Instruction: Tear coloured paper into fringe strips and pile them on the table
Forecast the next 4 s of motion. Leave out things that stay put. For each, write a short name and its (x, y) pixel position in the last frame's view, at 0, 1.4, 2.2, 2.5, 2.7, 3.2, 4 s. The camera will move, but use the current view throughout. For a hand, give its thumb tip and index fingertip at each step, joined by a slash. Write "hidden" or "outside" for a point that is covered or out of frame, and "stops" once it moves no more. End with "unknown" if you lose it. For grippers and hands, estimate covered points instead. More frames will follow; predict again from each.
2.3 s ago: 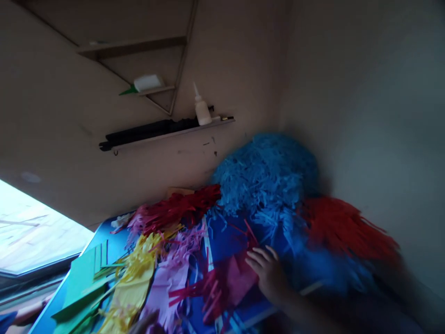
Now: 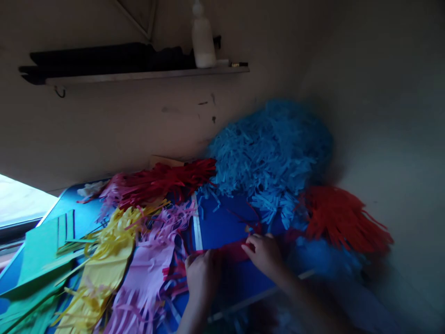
left hand: (217, 252)/(217, 258) (220, 261)/(226, 260) (219, 247)/(218, 256) (219, 249)/(223, 249) (224, 254)/(227, 254) (216, 258)/(223, 256) (218, 251)/(224, 251)
right hand: (245, 243)/(248, 247) (246, 259)/(243, 250) (242, 239)/(247, 242) (243, 241)/(243, 240) (239, 246)/(242, 248) (243, 243)/(245, 246) (240, 243)/(239, 242)

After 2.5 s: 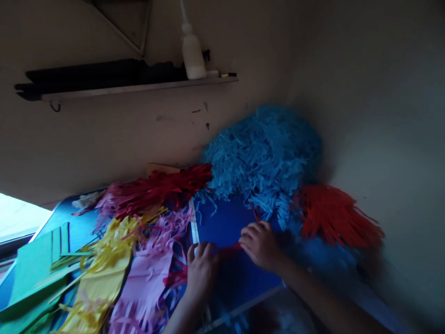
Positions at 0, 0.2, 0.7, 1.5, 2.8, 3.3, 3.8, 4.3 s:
red fringed paper sheet: (229, 250) (229, 252) (229, 252) (226, 252) (228, 249) (224, 248) (223, 273) (214, 265)
left hand: (217, 255)/(221, 254) (222, 259)/(226, 259) (215, 264)/(222, 261) (216, 257)/(222, 256) (219, 255)/(223, 254) (217, 250)/(222, 254) (217, 273)/(222, 271) (210, 268)/(209, 261)
right hand: (241, 245)/(241, 243) (238, 250)/(240, 252) (242, 246)/(244, 249) (238, 247)/(237, 246) (239, 244)/(240, 242) (226, 247)/(229, 248) (224, 276)/(228, 271) (213, 246)/(215, 245)

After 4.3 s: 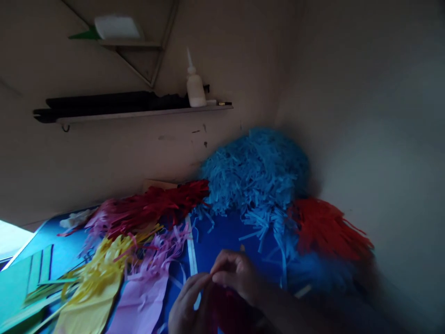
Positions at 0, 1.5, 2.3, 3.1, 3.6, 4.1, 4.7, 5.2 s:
red fringed paper sheet: (214, 283) (220, 295) (224, 293) (230, 293) (232, 293) (231, 285) stops
left hand: (210, 287)/(208, 279) (217, 290)/(219, 297) (219, 291)/(219, 292) (230, 294)/(231, 293) (230, 293)/(229, 297) (229, 290)/(235, 291) (229, 290)/(234, 291) (230, 290)/(233, 285)
right hand: (213, 262)/(215, 262) (221, 286)/(225, 278) (229, 283)/(227, 279) (234, 286)/(232, 289) (237, 286)/(235, 290) (239, 282)/(235, 285) (238, 282)/(233, 285) (237, 284)/(231, 283)

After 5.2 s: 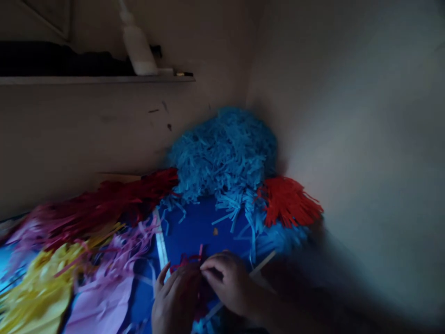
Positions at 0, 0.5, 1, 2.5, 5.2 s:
red fringed paper sheet: (197, 274) (207, 277) (217, 298) (213, 308) outside
pink fringed paper sheet: (103, 304) (103, 304) (103, 304) (103, 304) outside
left hand: (197, 279)/(200, 273) (209, 277)/(206, 280) (218, 268)/(212, 279) (197, 288)/(194, 283) (122, 324)/(125, 312)
right hand: (205, 271)/(198, 272) (223, 267)/(219, 265) (257, 251)/(256, 257) (281, 220)/(273, 223) (222, 204)/(222, 198)

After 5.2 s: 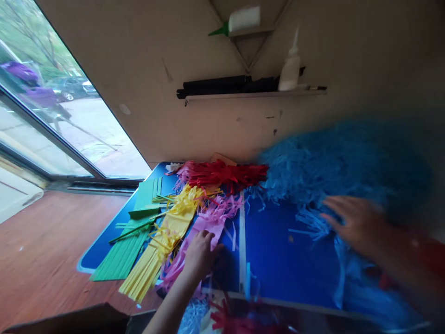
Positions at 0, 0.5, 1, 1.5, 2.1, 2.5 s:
pink fringed paper sheet: (207, 232) (203, 233) (206, 231) (194, 220) (214, 170) (250, 216)
left hand: (217, 245)/(218, 240) (211, 250)/(212, 248) (209, 240)/(203, 245) (177, 189)/(177, 186) (224, 169)/(223, 172) (251, 236)/(256, 227)
right hand: (320, 211)/(319, 206) (230, 239)/(230, 239) (219, 246)/(217, 240) (205, 263)/(210, 242) (224, 215)/(219, 199) (298, 220)/(283, 205)

